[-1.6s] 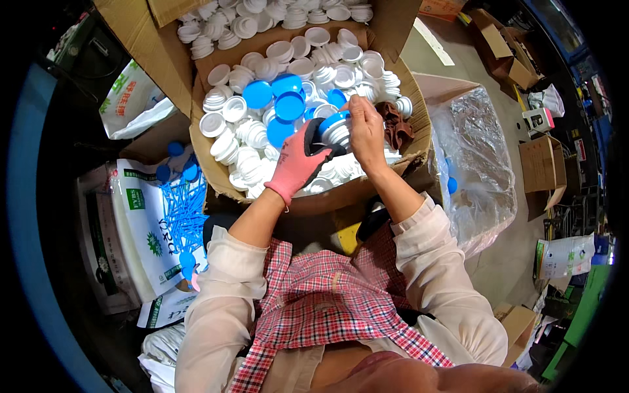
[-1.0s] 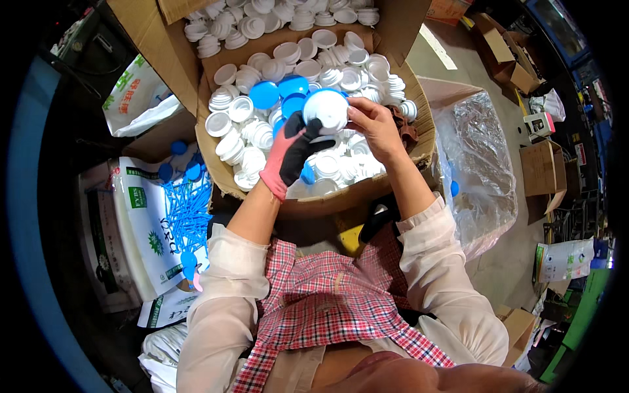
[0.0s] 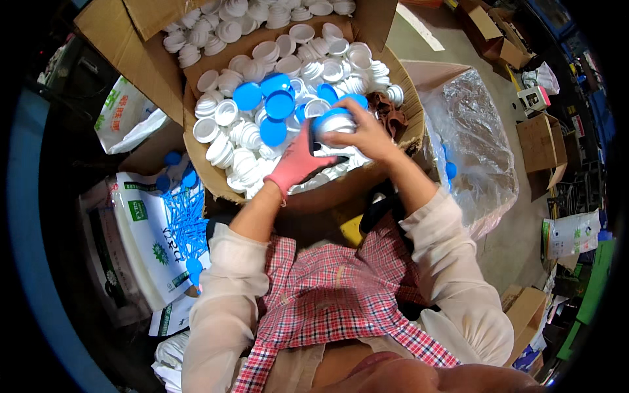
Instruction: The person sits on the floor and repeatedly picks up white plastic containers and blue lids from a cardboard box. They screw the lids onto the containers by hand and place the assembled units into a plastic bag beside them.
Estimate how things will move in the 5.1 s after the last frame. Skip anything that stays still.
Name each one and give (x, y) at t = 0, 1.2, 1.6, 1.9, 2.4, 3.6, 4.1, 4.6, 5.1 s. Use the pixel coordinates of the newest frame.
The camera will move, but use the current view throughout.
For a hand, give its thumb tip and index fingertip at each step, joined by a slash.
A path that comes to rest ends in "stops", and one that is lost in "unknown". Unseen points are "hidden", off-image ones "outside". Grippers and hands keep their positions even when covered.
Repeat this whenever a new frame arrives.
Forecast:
blue plastic lid: hidden (250, 127) (229, 120) (245, 122) (283, 116) (281, 121) (281, 118) (322, 118) (326, 107)
white ribbed plastic container: hidden hidden hidden hidden hidden (298, 127) (299, 125) (330, 130) (328, 119)
left hand: (335, 159)/(310, 118) (215, 104)/(252, 90) (199, 101)/(237, 83) (200, 108)/(248, 77) (250, 107)/(282, 82) (306, 136)/(295, 105) (304, 133)/(299, 102) (320, 147)/(308, 123) (312, 126)/(318, 119)
right hand: (326, 137)/(332, 113) (327, 102)/(318, 85) (328, 152)/(335, 151) (313, 133)/(318, 129) (324, 181)/(297, 151) (314, 150)/(302, 111) (315, 151)/(302, 111) (341, 88)/(337, 114) (327, 117)/(330, 100)

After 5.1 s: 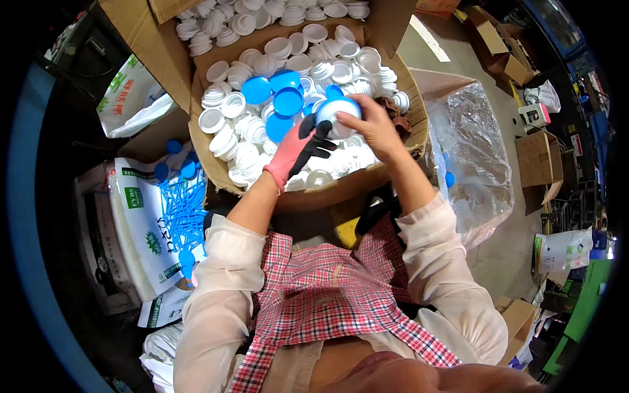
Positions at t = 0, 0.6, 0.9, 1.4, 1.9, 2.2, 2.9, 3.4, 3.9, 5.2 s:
blue plastic lid: (288, 101) (288, 101) (295, 111) (292, 115) (294, 124) (302, 151) (265, 108) (295, 116) (294, 112) (326, 119)
white ribbed plastic container: hidden hidden hidden hidden hidden hidden hidden (345, 108) (315, 119) (333, 130)
blue plastic lid: hidden hidden hidden (278, 129) (287, 132) (293, 134) (307, 138) stops
left hand: (323, 124)/(327, 118) (289, 123)/(279, 111) (293, 119)/(281, 103) (264, 95)/(293, 96) (284, 112)/(306, 97) (308, 130)/(324, 124) (245, 87)/(287, 80) (280, 103)/(306, 86) (325, 134)/(308, 92) (327, 139)/(319, 121)
right hand: (338, 116)/(341, 100) (425, 130)/(430, 123) (314, 108)/(318, 100) (319, 104)/(315, 100) (324, 115)/(320, 105) (327, 126)/(321, 115) (337, 99)/(346, 101) (341, 138)/(337, 88) (321, 144)/(318, 102) (340, 89)/(336, 112)

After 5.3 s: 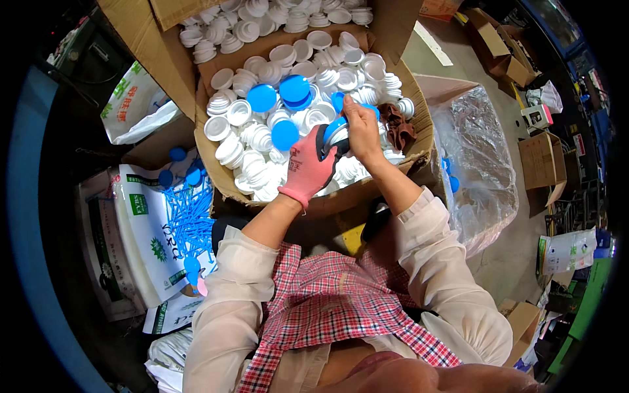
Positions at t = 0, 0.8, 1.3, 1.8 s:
blue plastic lid: (334, 129) (390, 89) hidden hidden
white ribbed plastic container: (340, 139) (388, 104) hidden hidden
blue plastic lid: (316, 147) (316, 147) (316, 147) (299, 149)
left hand: (336, 147)/(327, 129) (290, 109)/(308, 115) (293, 114)/(302, 112) (307, 157)/(292, 136)
right hand: (345, 98)/(343, 121) (408, 99)/(406, 93) (400, 125)/(398, 117) (313, 140)/(309, 133)

